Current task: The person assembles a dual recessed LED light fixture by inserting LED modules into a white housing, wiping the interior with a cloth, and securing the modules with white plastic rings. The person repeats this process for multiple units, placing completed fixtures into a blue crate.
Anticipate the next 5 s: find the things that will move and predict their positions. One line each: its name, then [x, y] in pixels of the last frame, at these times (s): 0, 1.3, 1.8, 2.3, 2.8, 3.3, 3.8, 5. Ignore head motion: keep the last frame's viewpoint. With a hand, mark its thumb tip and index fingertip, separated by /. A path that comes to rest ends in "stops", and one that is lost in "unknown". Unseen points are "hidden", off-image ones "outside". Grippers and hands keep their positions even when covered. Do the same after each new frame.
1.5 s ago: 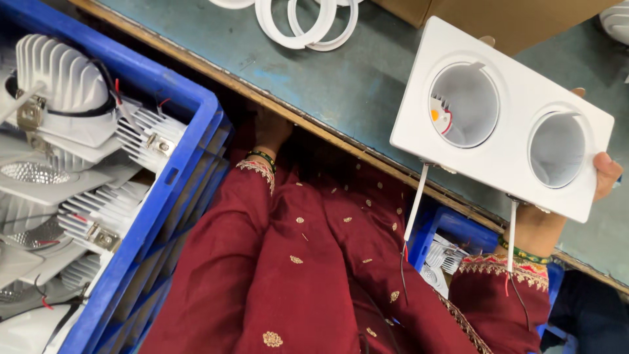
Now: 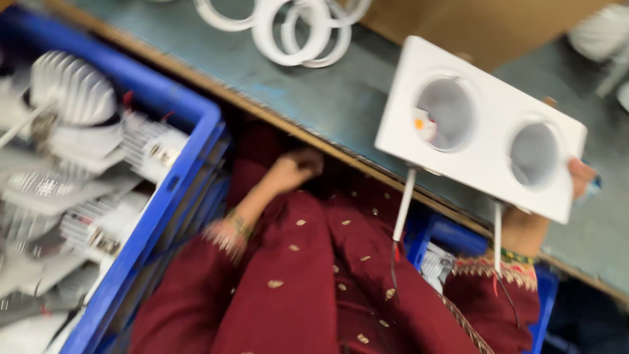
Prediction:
white dual LED light fixture: [484, 130] [481, 137] [492, 130] [478, 126] [488, 134] [484, 138] [484, 137] [455, 140]
blue patterned cloth: [593, 184] [606, 181] [569, 166] [511, 143] [532, 146] [524, 149] [540, 114] hidden
left hand: [321, 169]/[319, 163] [396, 147]/[401, 129] [427, 158]/[423, 74] [428, 160]/[426, 79] [411, 149]/[417, 96] [412, 149]/[420, 98] [408, 150]/[416, 99] [388, 145]/[390, 120]
right hand: [555, 130]/[526, 121] [586, 209]/[596, 186] unknown

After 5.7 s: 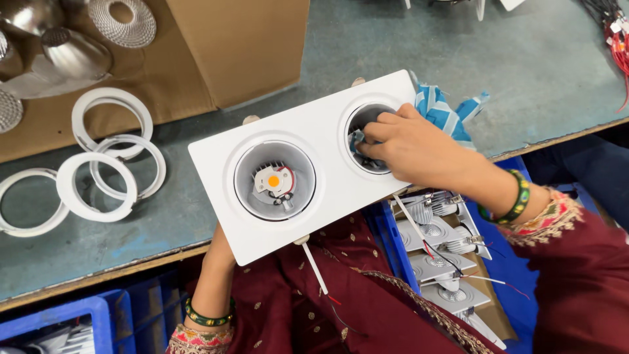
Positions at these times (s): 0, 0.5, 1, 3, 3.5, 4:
blue patterned cloth: [440, 113] [433, 81] [442, 101] [511, 96] [417, 102] [423, 93]
right hand: [385, 156]/[360, 152] [386, 146]/[373, 144] [390, 158]/[373, 152] [549, 88]/[552, 73] [379, 153]/[353, 151] [385, 154]/[377, 156]

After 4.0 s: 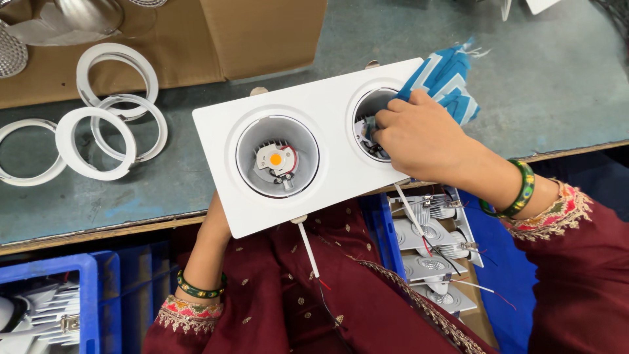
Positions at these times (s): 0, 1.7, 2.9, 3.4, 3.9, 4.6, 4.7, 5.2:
white dual LED light fixture: hidden [339, 134] [317, 142] [326, 144] [333, 140] [333, 137] stops
blue patterned cloth: [442, 84] [447, 98] stops
silver faceted reflector cup: hidden hidden outside [216, 104] [267, 158] [263, 155] stops
right hand: [395, 143]/[387, 145] [439, 74]/[427, 67] outside [236, 158]/[205, 49] [289, 189]/[251, 146] [280, 188]/[259, 154] [283, 185]/[260, 153] [280, 181]/[268, 154]

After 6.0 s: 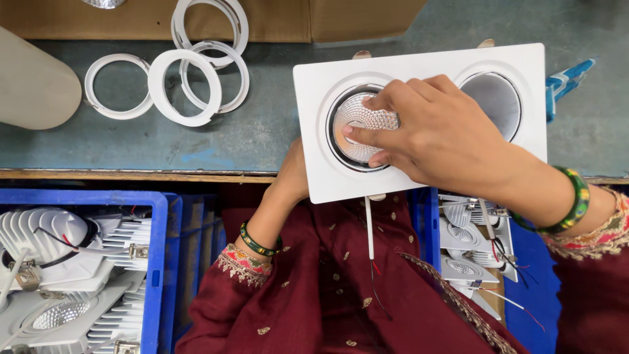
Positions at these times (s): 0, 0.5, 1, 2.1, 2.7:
white dual LED light fixture: [423, 121] [422, 106] [424, 121] [409, 125] [384, 124]
silver faceted reflector cup: [365, 128] [358, 126] [373, 124] [363, 127] [338, 130]
silver faceted reflector cup: hidden hidden outside [386, 21] [478, 114]
left hand: [345, 159]/[339, 134] [349, 153]/[339, 121] [351, 161]/[342, 119] [337, 161]/[331, 131] [328, 143]/[320, 116]
right hand: [375, 161]/[348, 134] [356, 160]/[338, 123] outside [410, 98]/outside [472, 150]/[472, 102]

